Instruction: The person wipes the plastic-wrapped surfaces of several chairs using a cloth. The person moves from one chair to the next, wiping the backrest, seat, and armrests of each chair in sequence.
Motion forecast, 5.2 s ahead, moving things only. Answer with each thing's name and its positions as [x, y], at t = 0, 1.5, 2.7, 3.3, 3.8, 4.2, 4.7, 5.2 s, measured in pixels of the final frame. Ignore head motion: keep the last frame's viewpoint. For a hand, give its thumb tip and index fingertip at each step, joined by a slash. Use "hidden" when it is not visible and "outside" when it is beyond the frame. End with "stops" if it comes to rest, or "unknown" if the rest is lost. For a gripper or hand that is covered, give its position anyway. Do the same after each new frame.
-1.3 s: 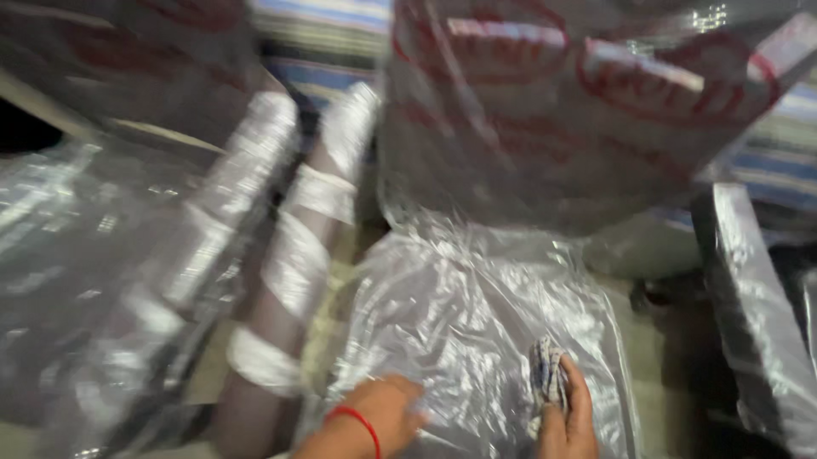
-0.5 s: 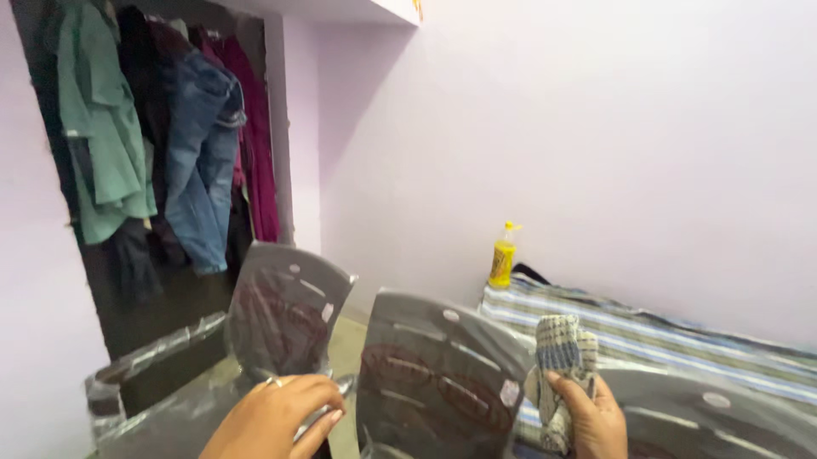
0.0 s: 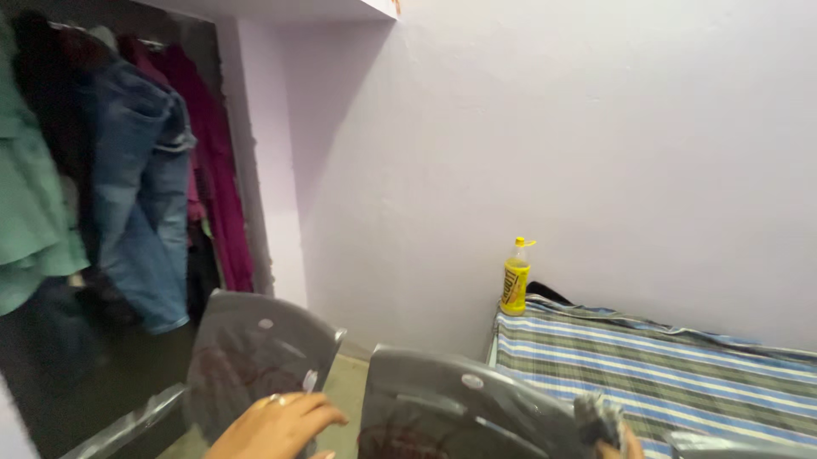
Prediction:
white and blue checked cloth: [600, 423] [426, 358] [595, 433] [481, 379] [586, 430] [552, 423] [406, 366] [376, 423]
left hand: [325, 457]/[336, 419] [383, 382]/[383, 366] [383, 381]/[387, 356] [381, 387]/[386, 355] [386, 394]/[389, 360] [379, 381]/[382, 340] [356, 355]/[371, 351] [315, 401]/[366, 410]
right hand: [602, 415]/[608, 394] [404, 376]/[406, 340] [570, 447]/[571, 400] [453, 395]/[459, 354] [545, 422]/[566, 395] [510, 418]/[541, 402] [385, 381]/[379, 354] [346, 443]/[343, 418]

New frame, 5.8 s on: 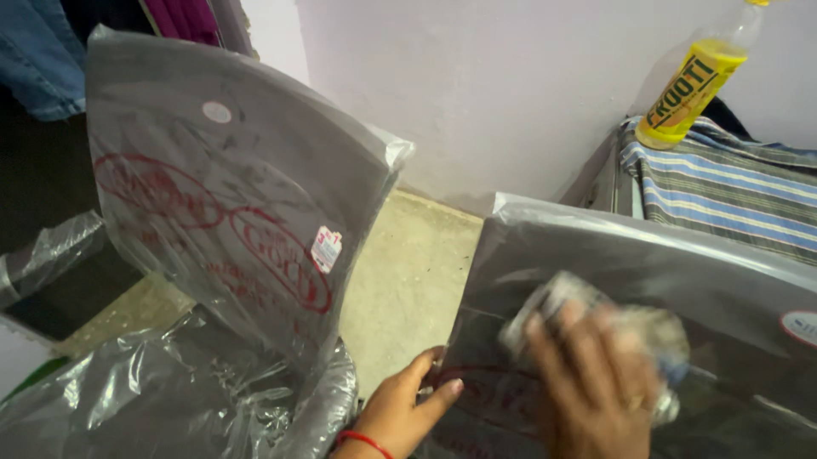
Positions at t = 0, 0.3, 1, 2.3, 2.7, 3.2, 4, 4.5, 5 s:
white and blue checked cloth: [600, 342] [565, 370] [733, 411] outside outside outside outside outside outside
left hand: [455, 385]/[443, 353] [454, 388]/[440, 354] [525, 430]/[564, 384] [554, 445]/[602, 398] outside/[668, 451] outside outside outside outside
right hand: [543, 362]/[543, 322] [514, 398]/[499, 361] [674, 443]/[649, 397] outside outside outside outside outside outside

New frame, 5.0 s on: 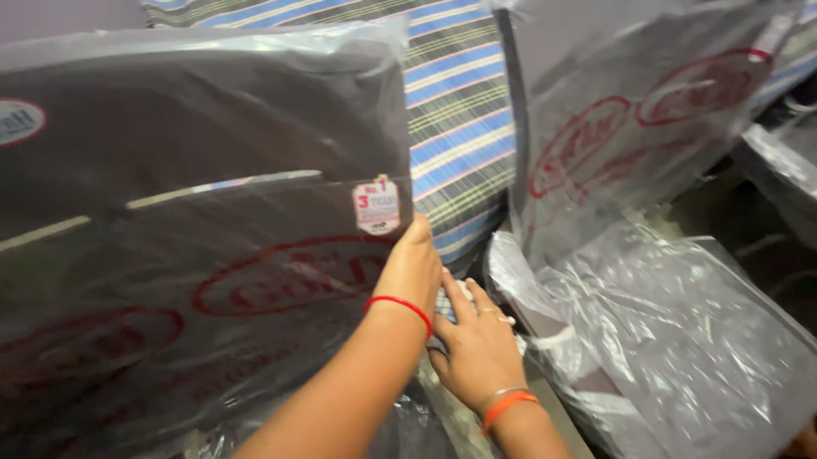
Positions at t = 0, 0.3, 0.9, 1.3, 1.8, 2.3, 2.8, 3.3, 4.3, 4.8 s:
white and blue checked cloth: [453, 303] [483, 405] [485, 398] [518, 437] outside outside outside outside [475, 309] [370, 176]
left hand: [432, 281]/[420, 255] [427, 275]/[418, 253] [434, 262]/[419, 249] [433, 261]/[417, 253] outside/[601, 418] outside/[615, 455] outside/[600, 454] outside outside/[346, 406] outside
right hand: [436, 352]/[425, 321] [505, 448]/[471, 393] [468, 406]/[472, 344] outside/[506, 409] outside outside outside outside [478, 341]/[481, 283] [369, 217]/[380, 135]

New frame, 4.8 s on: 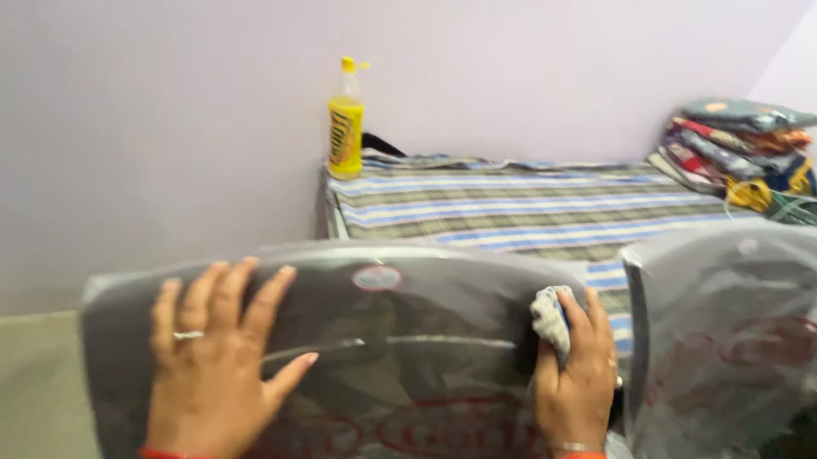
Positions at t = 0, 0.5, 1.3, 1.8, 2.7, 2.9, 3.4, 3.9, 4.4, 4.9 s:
white and blue checked cloth: [554, 319] [354, 250] [331, 228] [151, 278] [225, 426] [218, 455] outside outside outside outside
left hand: [311, 357]/[285, 269] [284, 335]/[236, 225] [293, 351]/[253, 242] [229, 380]/[170, 324] outside outside outside outside outside outside
right hand: [547, 342]/[566, 298] [293, 251]/[313, 215] [298, 224]/[324, 233] [99, 300]/[107, 244] outside/[155, 446] outside outside outside outside outside

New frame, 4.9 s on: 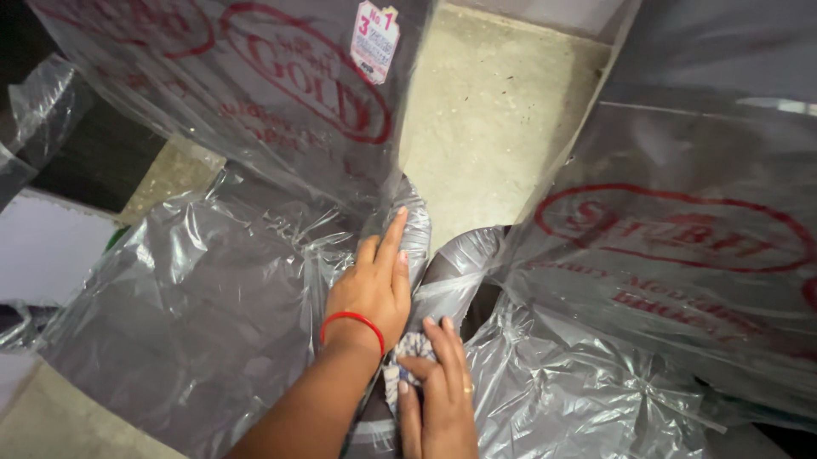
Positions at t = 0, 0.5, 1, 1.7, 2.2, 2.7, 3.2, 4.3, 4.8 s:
white and blue checked cloth: [411, 366] [446, 297] [422, 334] [398, 377] [373, 396] outside outside [389, 444] outside
left hand: [402, 261]/[400, 213] [403, 256]/[402, 211] [399, 259]/[392, 214] [329, 407]/[307, 353] [316, 399]/[303, 357] [297, 389]/[297, 367] [299, 389]/[292, 368] [326, 406]/[296, 379] [325, 405]/[294, 378]
right hand: [406, 379]/[406, 356] [429, 317]/[427, 294] [424, 354]/[415, 333] [387, 390]/[386, 365] [371, 412]/[368, 388] outside outside [388, 442]/[408, 412] outside/[401, 453]

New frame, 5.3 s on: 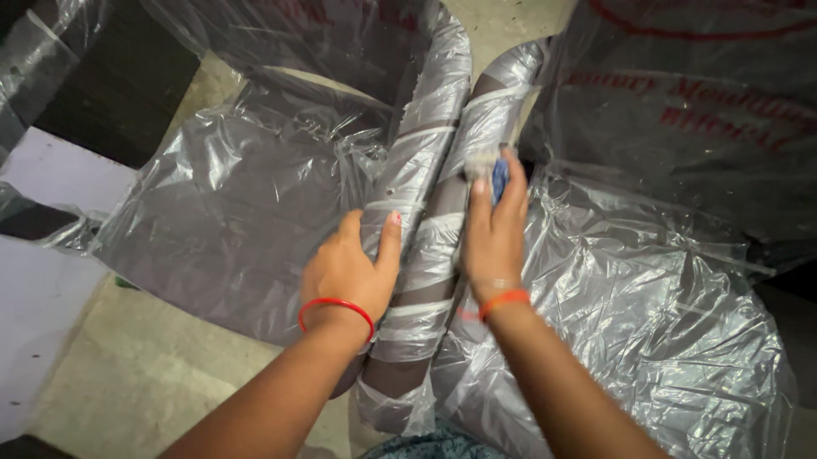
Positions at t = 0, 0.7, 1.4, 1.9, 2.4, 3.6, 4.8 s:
white and blue checked cloth: [490, 175] [507, 122] [495, 167] [538, 106] [551, 46] outside hidden
left hand: [396, 220]/[355, 214] [396, 215]/[357, 210] [449, 109]/[396, 89] [479, 57]/[414, 53] [465, 54]/[413, 54] [511, 59]/outside outside
right hand: [483, 183]/[505, 153] [497, 127]/[527, 99] [491, 176]/[527, 139] [525, 101]/[545, 101] [510, 58]/[522, 12] outside unknown

